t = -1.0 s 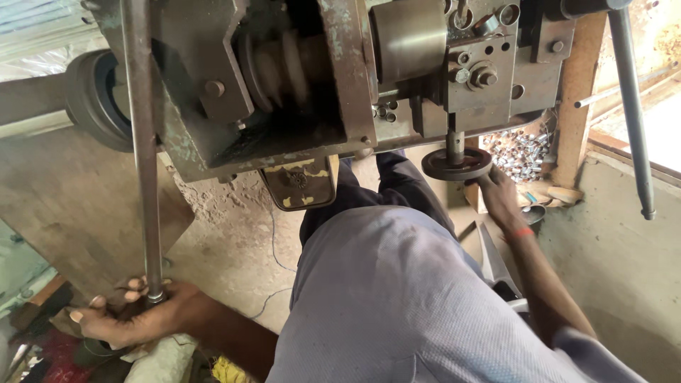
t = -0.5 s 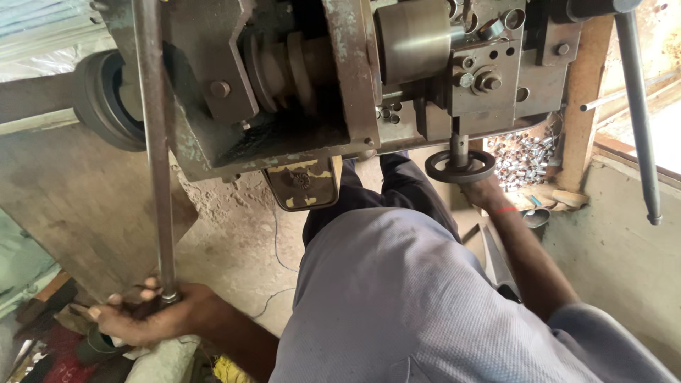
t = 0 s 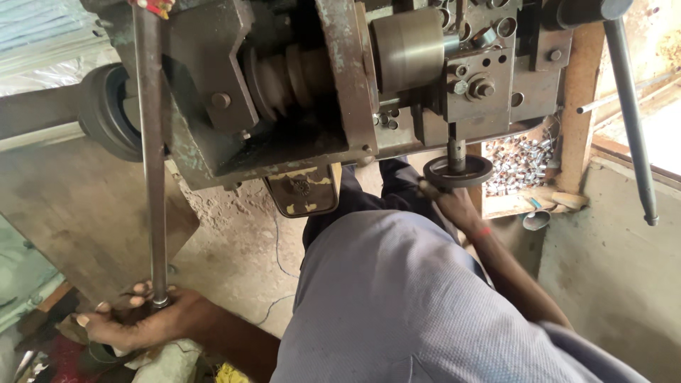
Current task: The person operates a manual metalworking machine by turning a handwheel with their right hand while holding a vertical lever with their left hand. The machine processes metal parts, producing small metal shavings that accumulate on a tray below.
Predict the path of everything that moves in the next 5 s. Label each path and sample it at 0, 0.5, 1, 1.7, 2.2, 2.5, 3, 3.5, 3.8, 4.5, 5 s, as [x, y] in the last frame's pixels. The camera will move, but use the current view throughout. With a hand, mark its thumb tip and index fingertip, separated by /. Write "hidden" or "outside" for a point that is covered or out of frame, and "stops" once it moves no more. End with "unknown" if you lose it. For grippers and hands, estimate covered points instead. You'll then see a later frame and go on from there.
left hand: [125, 296]/[85, 319] [134, 288]/[94, 315] [131, 298]/[90, 318] [150, 284]/[104, 320] [130, 308]/[96, 322] [90, 331]/[107, 307] [116, 309]/[94, 311] [100, 327]/[94, 313] [130, 294]/[88, 317] [151, 296]/[112, 323] [120, 302]/[79, 323]
right hand: [441, 177]/[435, 180] [515, 160]/[478, 167] [466, 178]/[453, 189] [450, 178]/[443, 169] [436, 180]/[434, 173] [468, 190]/[459, 194] [501, 166]/[469, 172] [511, 159]/[476, 164] [430, 184]/[430, 189] [452, 179]/[445, 170] [452, 176]/[446, 172]

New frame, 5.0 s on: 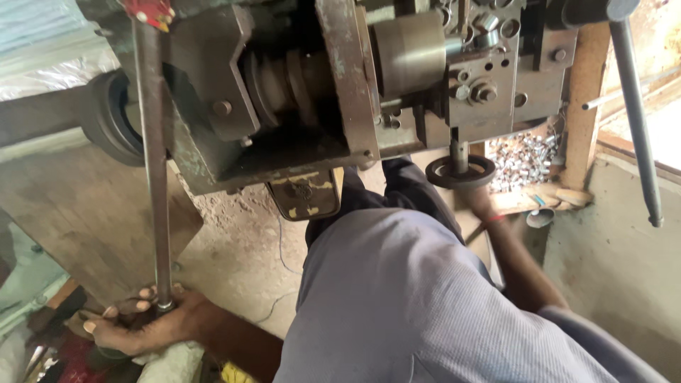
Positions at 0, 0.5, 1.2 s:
left hand: [127, 306]/[88, 327] [141, 294]/[93, 324] [149, 288]/[98, 325]
right hand: [457, 175]/[451, 171] [511, 164]/[478, 173] [432, 175]/[434, 178]

